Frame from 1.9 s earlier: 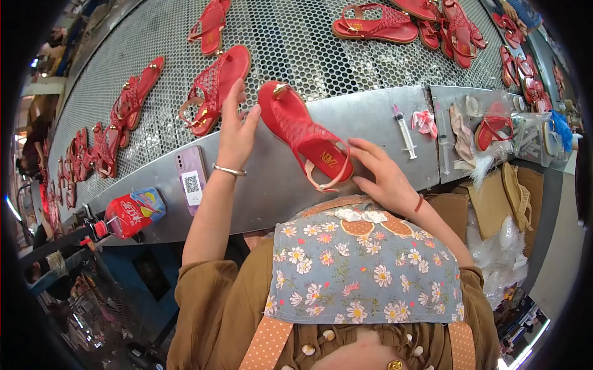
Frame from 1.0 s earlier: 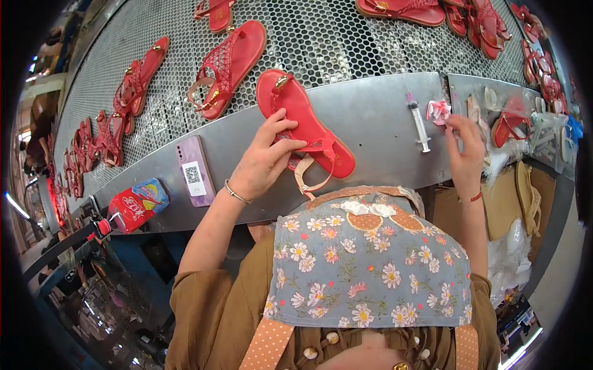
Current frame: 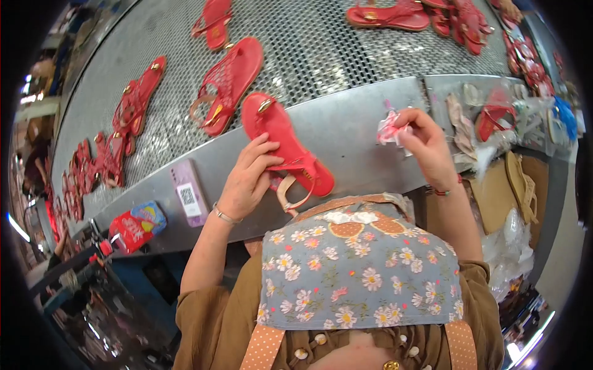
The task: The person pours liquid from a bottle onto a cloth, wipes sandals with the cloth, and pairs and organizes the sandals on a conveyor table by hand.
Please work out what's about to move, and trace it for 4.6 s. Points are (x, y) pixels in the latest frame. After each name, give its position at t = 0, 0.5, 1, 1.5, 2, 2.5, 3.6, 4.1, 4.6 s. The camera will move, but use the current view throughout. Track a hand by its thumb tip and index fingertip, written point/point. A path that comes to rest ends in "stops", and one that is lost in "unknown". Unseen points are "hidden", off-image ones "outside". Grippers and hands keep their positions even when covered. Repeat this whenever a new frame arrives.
pink-stained white cloth: (392, 129) (461, 152) (464, 146) (493, 142) (498, 141) (497, 131) (493, 135) (494, 141) (416, 137)
clear plastic bottle: hidden (496, 94) (496, 94) (496, 94) (496, 97) (485, 96) (471, 97) (462, 94) (467, 98)
left hand: (263, 173)/(279, 162) (434, 151)/(451, 129) (480, 142)/(478, 137) (482, 101)/(487, 75) (487, 103)/(514, 83) (474, 94)/(511, 88) (475, 94)/(506, 90) (478, 114)/(482, 75) (317, 129)/(337, 100)
right hand: (401, 132)/(398, 127) (481, 158)/(480, 146) (487, 150)/(479, 143) (513, 147)/(512, 155) (514, 141)/(513, 145) (515, 137)/(514, 128) (512, 136)/(510, 134) (512, 139)/(512, 136) (427, 130)/(425, 123)

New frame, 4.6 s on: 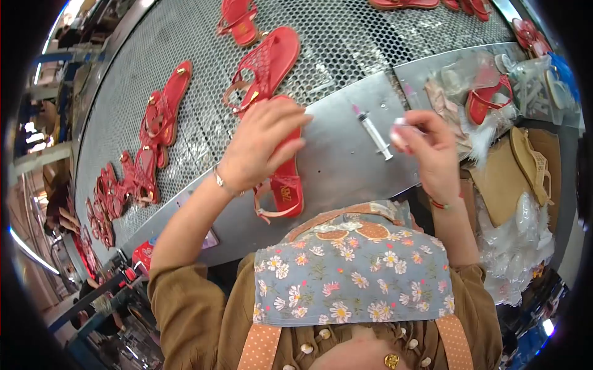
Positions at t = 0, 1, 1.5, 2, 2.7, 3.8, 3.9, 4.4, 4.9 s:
red woven sandal: (281, 162) (262, 168) (254, 170) (248, 173) (239, 178) (225, 187) (224, 188) (220, 191) (214, 195)
pink-stained white cloth: (401, 134) (270, 160) (261, 169) (251, 164) (241, 172) (229, 187) (226, 176) (222, 191) (215, 183)
left hand: (297, 146)/(309, 117) (273, 200)/(266, 181) (266, 203)/(258, 185) (260, 207)/(252, 190) (252, 210)/(242, 194) (238, 218)/(226, 203) (237, 218)/(226, 204) (231, 221)/(221, 207) (225, 224)/(215, 210)
right hand: (404, 129)/(403, 121) (270, 160)/(270, 156) (263, 168)/(262, 164) (253, 168)/(252, 164) (244, 172)/(243, 169) (230, 184)/(230, 181) (225, 179)/(226, 176) (221, 190)/(222, 187) (216, 186)/(216, 182)

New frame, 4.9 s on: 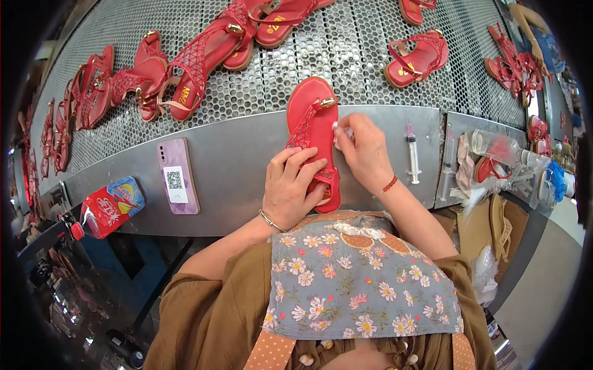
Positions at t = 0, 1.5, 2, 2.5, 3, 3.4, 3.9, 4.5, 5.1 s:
red woven sandal: (312, 142) (291, 144) (281, 145) (275, 146) (273, 146) (270, 147) (253, 149) (322, 18) (355, 25)
pink-stained white cloth: (341, 129) (314, 138) (313, 136) (312, 133) (312, 130) (298, 143) (315, 177) (319, 193) (307, 187)
left hand: (316, 186)/(322, 163) (285, 190)/(289, 167) (275, 191)/(277, 169) (265, 193)/(266, 169) (254, 195)/(254, 171) (246, 194)/(246, 172) (204, 181)/(213, 179) unknown
right hand: (339, 133)/(344, 129) (304, 141)/(306, 137) (291, 146)/(293, 142) (282, 145)/(285, 141) (276, 139)/(281, 138) (259, 143)/(266, 140) (278, 178)/(282, 177) (297, 194)/(293, 188) (253, 201)/(252, 196)

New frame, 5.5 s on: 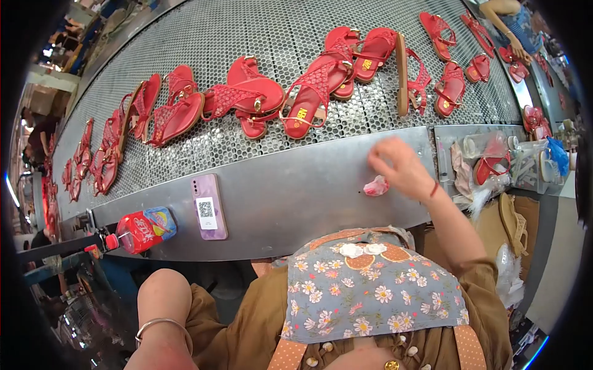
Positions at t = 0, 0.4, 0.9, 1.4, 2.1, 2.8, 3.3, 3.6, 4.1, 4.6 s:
red woven sandal: (315, 94) (312, 95) (286, 108) (244, 180) (244, 190) (223, 207) (244, 200) (262, 169) (245, 179) (301, 43)
red woven sandal: (341, 57) (330, 51) (295, 17) (324, 129) (282, 180) (267, 195) (288, 185) (310, 185) (295, 198) (335, 10)
right hand: (374, 162)/(374, 158) (326, 69)/(343, 53) (310, 73)/(320, 25) (344, 144)/(353, 160) (280, 136)/(269, 125) (250, 146)/(252, 144) (250, 156)/(262, 137) (299, 122)/(300, 113) (316, 129)/(308, 122) (375, 44)/(356, 38)

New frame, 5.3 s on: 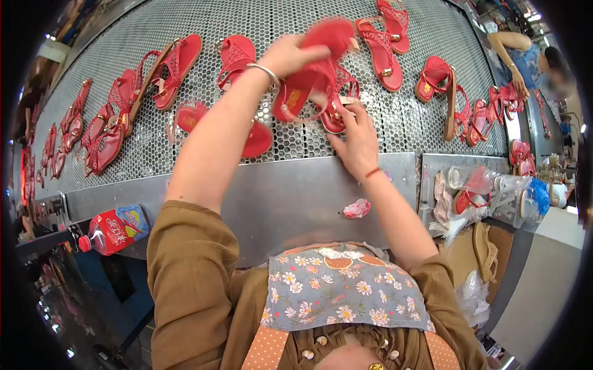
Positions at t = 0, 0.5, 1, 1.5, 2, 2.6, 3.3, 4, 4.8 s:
red woven sandal: (313, 69) (278, 120) (266, 136) (278, 157) (267, 156) (307, 62) (291, 35) stops
red woven sandal: (339, 97) (330, 103) (304, 179) (297, 205) (287, 211) (341, 79) (316, 31) stops
red woven sandal: (225, 129) (225, 129) (225, 129) (225, 129) (225, 129) (225, 129) (216, 136) (164, 131) (176, 169)
red woven sandal: (237, 63) (237, 63) (237, 63) (237, 63) (237, 63) (237, 63) (238, 68) (186, 154) (202, 198)
left hand: (328, 53)/(319, 51) (257, 97)/(280, 102) (276, 179)/(272, 142) (280, 203)/(274, 158) (266, 209)/(269, 163) (300, 57)/(300, 39) (235, 157)/(240, 121) (151, 91)/(165, 83) (161, 182)/(173, 147)
right hand: (333, 135)/(343, 113) (332, 187)/(345, 184) (341, 197)/(346, 172) (307, 163)/(310, 149) (284, 133)/(273, 127) (451, 78)/(443, 64) (245, 87)/(251, 79) (150, 113)/(156, 137) (174, 190)/(175, 173)

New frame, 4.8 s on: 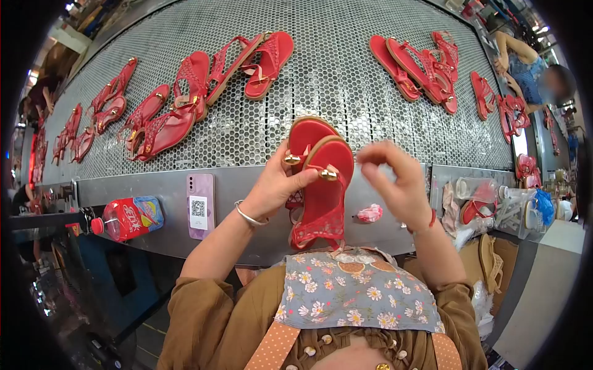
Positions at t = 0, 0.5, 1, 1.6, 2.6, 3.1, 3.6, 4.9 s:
red woven sandal: (306, 162) (304, 169) (303, 179) (330, 60) stops
red woven sandal: (325, 192) (320, 203) (318, 200) (341, 55) stops
red woven sandal: (232, 67) (232, 67) (232, 67) (236, 66) (254, 176) (223, 191) (211, 193) (203, 52)
red woven sandal: (269, 65) (269, 65) (269, 65) (269, 65) (291, 194) (272, 197) (254, 198) (261, 53)
left hand: (319, 171)/(314, 139) (315, 182)/(308, 148) (312, 175)/(313, 153) (238, 61)/(222, 47) (261, 124)/(266, 118) (219, 145)/(234, 135) (204, 139)/(211, 140) (158, 122)/(161, 113)
right hand: (358, 178)/(355, 163) (335, 164)/(337, 156) (324, 144)/(317, 141) (269, 91)/(262, 67) (295, 138)/(291, 135) (277, 142)/(270, 137) (256, 144)/(253, 140) (251, 121)/(248, 121)

